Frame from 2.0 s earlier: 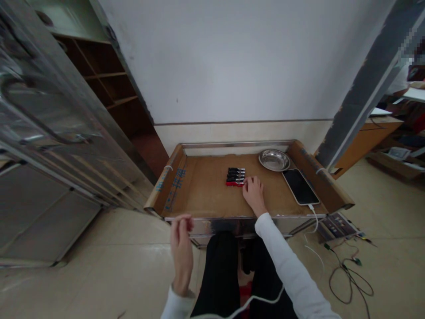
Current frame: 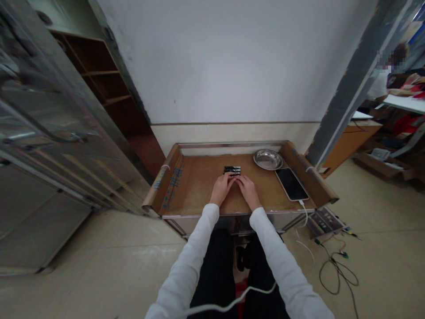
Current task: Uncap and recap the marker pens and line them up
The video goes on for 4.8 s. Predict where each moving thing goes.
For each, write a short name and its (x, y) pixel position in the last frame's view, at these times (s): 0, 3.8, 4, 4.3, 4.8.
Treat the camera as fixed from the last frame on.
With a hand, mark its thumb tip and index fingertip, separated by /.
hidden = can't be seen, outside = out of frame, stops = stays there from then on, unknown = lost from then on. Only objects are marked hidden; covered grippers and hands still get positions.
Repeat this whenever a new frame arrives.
red marker pen: (234, 178) (211, 177) (211, 177) (211, 177) (214, 171)

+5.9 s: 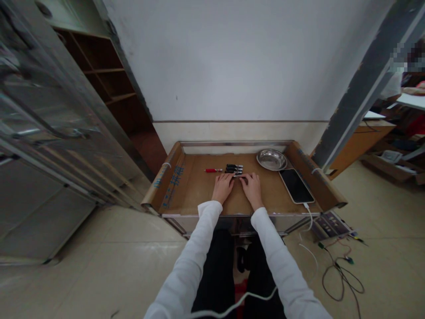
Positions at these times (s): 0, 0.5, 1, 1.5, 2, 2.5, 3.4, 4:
black marker pen: (234, 175) (234, 177) (217, 174) stops
left hand: (233, 181)/(235, 175) (235, 180)/(235, 179) (219, 177)/(219, 174) (218, 176)/(219, 172) (226, 180)/(228, 175) (229, 179)/(231, 176) (232, 181)/(233, 181) (235, 183)/(236, 171)

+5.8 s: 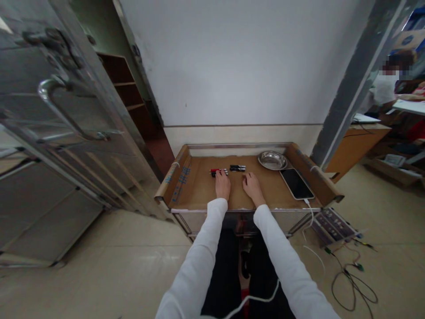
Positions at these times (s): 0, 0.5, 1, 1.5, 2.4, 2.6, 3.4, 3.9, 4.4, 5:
black marker pen: (238, 169) (238, 169) (238, 169) (238, 169) (238, 169) (238, 170) (236, 175) (226, 175) (221, 177) (219, 177)
right hand: (246, 179)/(242, 176) (245, 179)/(243, 174) (245, 179)/(242, 173) (245, 178)/(243, 176) (242, 178)/(239, 175) (245, 176)/(242, 173) (244, 178)/(242, 175) (239, 183)/(236, 166) (242, 180)/(238, 171) (242, 179)/(240, 176)

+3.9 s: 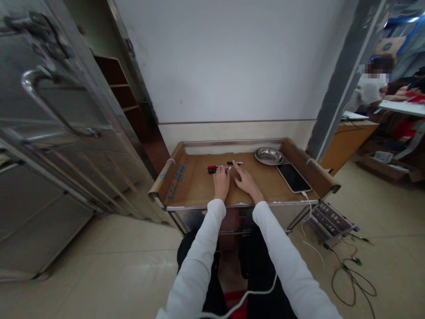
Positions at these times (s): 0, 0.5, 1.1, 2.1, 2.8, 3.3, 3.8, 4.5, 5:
left hand: (229, 171)/(229, 169) (219, 173)/(220, 171) (225, 176)/(228, 174) (233, 167)/(236, 166) stops
right hand: (236, 179)/(233, 162) (240, 176)/(235, 167) (240, 175)/(238, 172) (240, 170)/(238, 166) (242, 168)/(240, 167) (242, 169)/(239, 167) (239, 169)/(235, 166) (243, 167)/(242, 165) (244, 168)/(241, 165)

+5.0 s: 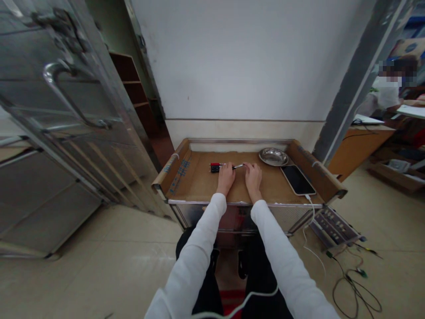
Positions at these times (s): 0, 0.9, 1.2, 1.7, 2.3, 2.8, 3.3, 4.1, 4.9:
black marker pen: (236, 167) (230, 165) (225, 164) (220, 170) (218, 169) stops
left hand: (233, 170)/(235, 168) (231, 168)/(233, 165) (229, 169)/(228, 166) (224, 172)/(220, 167) (225, 172)/(220, 166) (233, 173)/(237, 170) (234, 174)/(239, 173) (224, 170)/(224, 167) (239, 165)/(239, 159)
right hand: (246, 166)/(244, 164) (239, 172)/(235, 158) (240, 172)/(244, 154) (243, 171)/(248, 156) (243, 171)/(244, 160) (245, 172)/(242, 169) (244, 172)/(241, 171) (244, 172)/(241, 171) (242, 169)/(242, 167)

